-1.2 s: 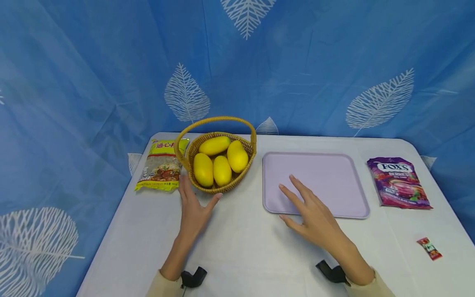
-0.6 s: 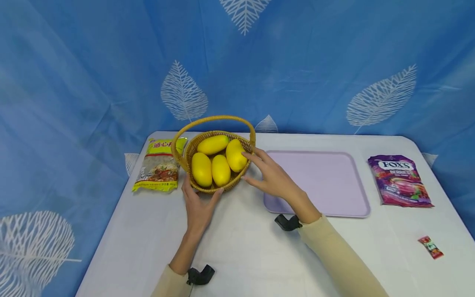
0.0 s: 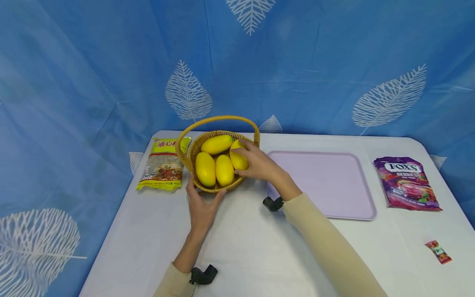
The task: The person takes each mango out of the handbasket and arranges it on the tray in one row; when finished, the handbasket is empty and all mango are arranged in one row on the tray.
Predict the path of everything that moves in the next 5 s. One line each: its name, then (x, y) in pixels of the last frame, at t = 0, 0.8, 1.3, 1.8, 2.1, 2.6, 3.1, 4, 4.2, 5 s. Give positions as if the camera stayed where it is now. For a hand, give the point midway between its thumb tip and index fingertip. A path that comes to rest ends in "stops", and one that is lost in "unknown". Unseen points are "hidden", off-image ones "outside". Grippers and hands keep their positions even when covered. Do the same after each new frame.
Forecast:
yellow mango: (239, 155) (238, 154) (238, 154) (239, 152) (247, 155) (279, 166) (282, 172) stops
right hand: (235, 161) (234, 161) (233, 159) (235, 158) (246, 165) (276, 174) (279, 179) (279, 180) (279, 179) (255, 168)

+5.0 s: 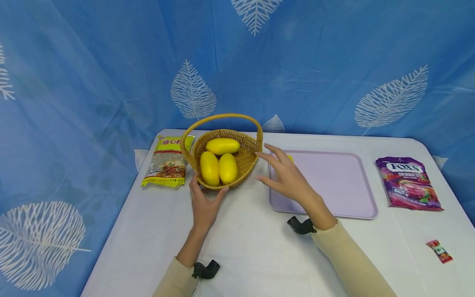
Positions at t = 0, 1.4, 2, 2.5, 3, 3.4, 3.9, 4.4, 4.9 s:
yellow mango: (228, 168) (226, 167) (226, 166) (230, 164) (245, 153) (274, 151) (308, 158) (309, 168) (310, 169)
right hand: (258, 166) (221, 170) (221, 169) (224, 165) (240, 158) (271, 158) (305, 163) (306, 171) (306, 171)

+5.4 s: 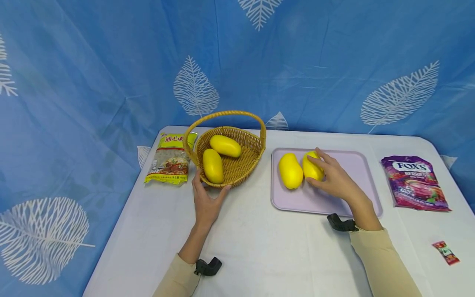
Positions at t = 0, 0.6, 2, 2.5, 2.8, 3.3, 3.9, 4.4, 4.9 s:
yellow mango: (212, 166) (212, 166) (212, 165) (212, 164) (212, 164) (212, 160) (217, 155) (224, 157) (248, 151)
right hand: (311, 170) (290, 156) (208, 166) (208, 167) (208, 167) (209, 165) (214, 161) (222, 163) (248, 161)

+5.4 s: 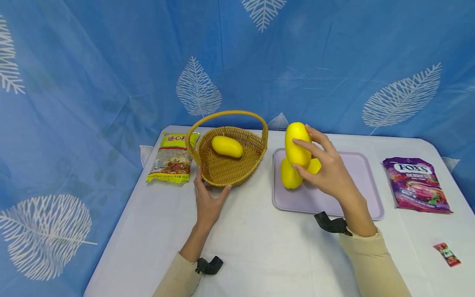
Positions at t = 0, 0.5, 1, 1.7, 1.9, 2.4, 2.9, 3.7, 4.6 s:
yellow mango: (298, 146) (336, 154) (337, 166) (336, 171) stops
right hand: (299, 155) (335, 158) (336, 168) (333, 171) (333, 170) (318, 157) (258, 167) (232, 150) (225, 156)

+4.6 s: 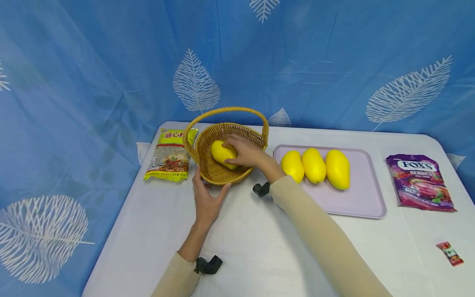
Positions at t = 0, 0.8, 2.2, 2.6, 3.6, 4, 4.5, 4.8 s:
yellow mango: (224, 154) (222, 152) (228, 148) (237, 149) (286, 156) (317, 154) (364, 156) (371, 165)
right hand: (224, 154) (223, 155) (229, 152) (238, 154) (289, 163) (321, 161) (365, 158) (373, 165)

